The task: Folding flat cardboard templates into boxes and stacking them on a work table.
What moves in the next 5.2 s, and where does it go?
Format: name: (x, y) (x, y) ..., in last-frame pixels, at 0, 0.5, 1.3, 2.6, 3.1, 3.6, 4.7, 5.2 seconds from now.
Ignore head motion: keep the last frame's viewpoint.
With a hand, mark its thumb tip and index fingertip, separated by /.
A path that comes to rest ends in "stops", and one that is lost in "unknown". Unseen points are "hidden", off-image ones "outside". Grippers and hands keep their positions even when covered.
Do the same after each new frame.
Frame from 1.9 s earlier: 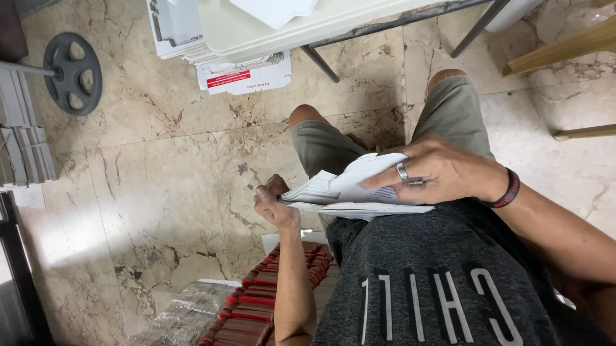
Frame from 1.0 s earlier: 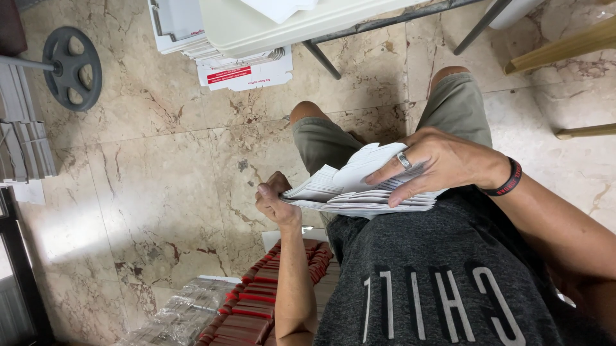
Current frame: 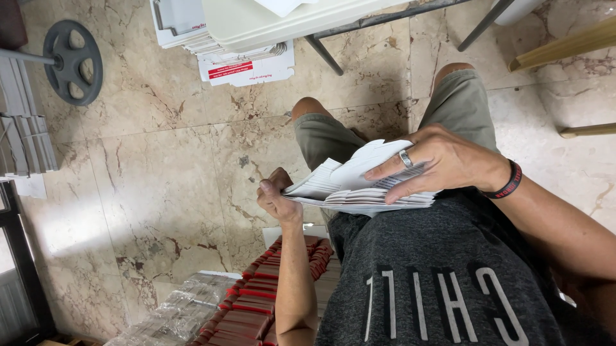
bundle of white burger box templates: (358, 185) (353, 187) (369, 179) outside outside outside outside outside
left hand: (262, 184)/(290, 199) (318, 203)/(304, 158) (327, 213)/(334, 200) (383, 46)/(340, 39) (409, 126)/(410, 96) outside outside outside
right hand: (393, 209)/(368, 181) (386, 192)/(392, 175) (414, 172)/(404, 157) (450, 74)/(473, 3) (440, 95)/(438, 73) outside unknown

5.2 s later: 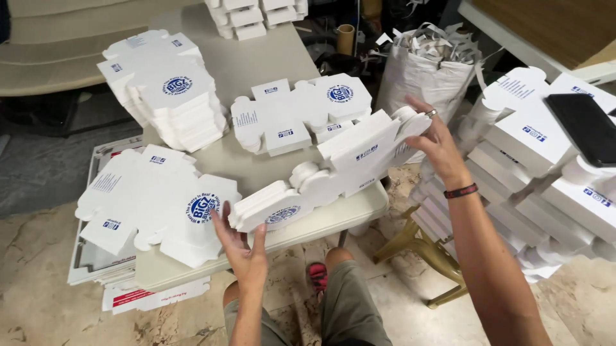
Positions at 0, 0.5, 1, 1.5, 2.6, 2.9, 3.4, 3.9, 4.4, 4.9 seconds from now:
bundle of white burger box templates: (332, 173) (324, 172) (333, 171) (320, 85) (300, 99) (302, 100) (300, 98) (296, 101) (291, 50) (308, 91)
left hand: (262, 225)/(214, 209) (262, 223)/(216, 204) (259, 232)/(232, 214) (233, 117)/(226, 104) (239, 107)/(232, 118) (243, 106)/(240, 114) (257, 141)/(222, 110) (261, 151)/(232, 118) (267, 58)/(264, 49) unknown
right hand: (406, 137)/(411, 102) (397, 135)/(398, 129) (409, 139)/(403, 121) (402, 63)/(410, 68) (353, 68)/(366, 89) (350, 72)/(371, 90) (337, 60)/(361, 72) (340, 64)/(357, 82) (389, 103)/(377, 111) (337, 99)/(326, 116)

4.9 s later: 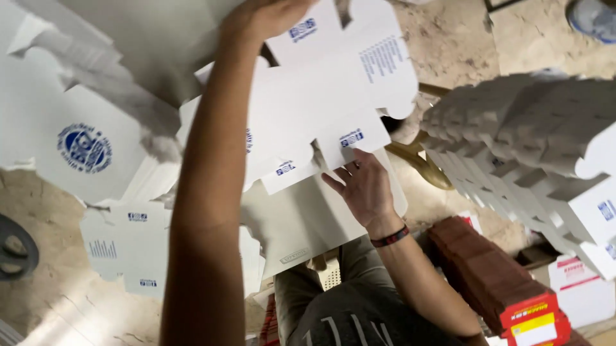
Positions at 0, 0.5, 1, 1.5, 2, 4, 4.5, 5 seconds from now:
bundle of white burger box templates: (303, 101) (307, 105) (307, 107) (308, 105) (309, 112) (299, 97) stops
right hand: (357, 150)/(337, 146) (351, 159)/(335, 147) (298, 191)/(291, 188) (299, 183)/(291, 176) (287, 201)/(289, 202) (557, 240)/(572, 235) unknown

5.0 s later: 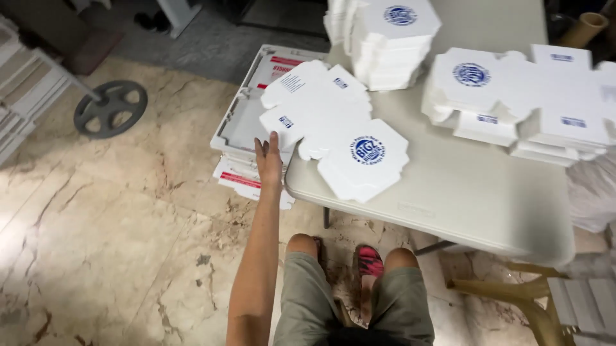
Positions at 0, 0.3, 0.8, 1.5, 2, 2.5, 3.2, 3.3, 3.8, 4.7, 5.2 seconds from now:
bundle of white burger box templates: (332, 127) (332, 132) (329, 129) (326, 126) (332, 129) (342, 134) (332, 137) (334, 132) (383, 127) (411, 122) (410, 138)
left hand: (273, 132)/(254, 139) (285, 122)/(261, 126) (280, 115)/(269, 120) (283, 113)/(270, 116) (282, 114)/(270, 121) (284, 90)/(261, 83) (292, 92)/(272, 80) (294, 95)/(273, 71) (319, 130)/(311, 106) (349, 123)/(315, 54) (345, 135)/(323, 81)
right hand: (562, 212)/(568, 202) (394, 135)/(411, 125) (348, 138)/(380, 127) (343, 139)/(376, 132) (345, 140)/(376, 132) (357, 143)/(384, 136) (361, 131)/(370, 139) (361, 131)/(371, 137) (449, 148)/(464, 130) (502, 160)/(519, 138) (506, 169)/(529, 137)

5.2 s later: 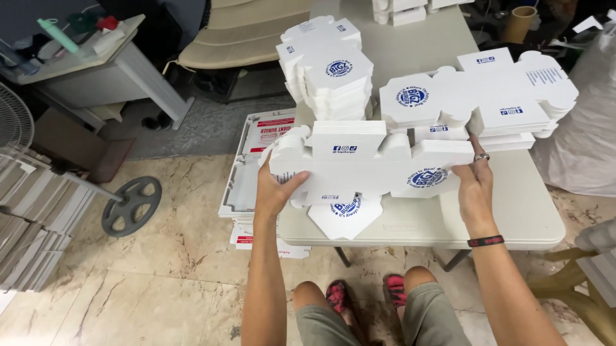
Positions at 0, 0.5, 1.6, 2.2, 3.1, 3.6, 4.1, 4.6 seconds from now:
bundle of white burger box templates: (368, 163) (371, 159) outside outside outside outside outside outside
left hand: (310, 177)/(281, 140) (313, 171)/(290, 163) (291, 338)/(273, 326) outside (358, 339)/outside (351, 340)/outside outside (334, 343)/outside
right hand: (458, 166)/(469, 134) (452, 158)/(466, 144) (374, 321)/(405, 325) outside outside outside outside outside

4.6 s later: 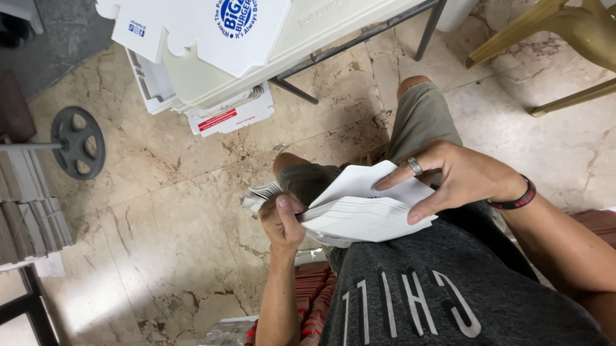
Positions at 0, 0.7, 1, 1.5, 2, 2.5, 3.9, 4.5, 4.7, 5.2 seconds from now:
bundle of white burger box templates: (354, 210) (360, 210) (359, 214) (356, 199) (357, 200) (355, 202) (352, 189) stops
left hand: (281, 200)/(305, 217) (279, 202)/(304, 222) (279, 202)/(303, 222) (277, 182)/(300, 200) (270, 192)/(298, 211) (272, 193)/(299, 214) (283, 163)/(305, 185) (274, 172)/(301, 191) stops
right hand: (400, 207)/(377, 195) (396, 191)/(369, 171) (399, 188)/(372, 168) (380, 201)/(361, 183) (381, 203)/(362, 189) (385, 206)/(361, 189) (379, 157)/(359, 156) (378, 192)/(359, 164) (378, 191)/(357, 163) (373, 167)/(354, 154)

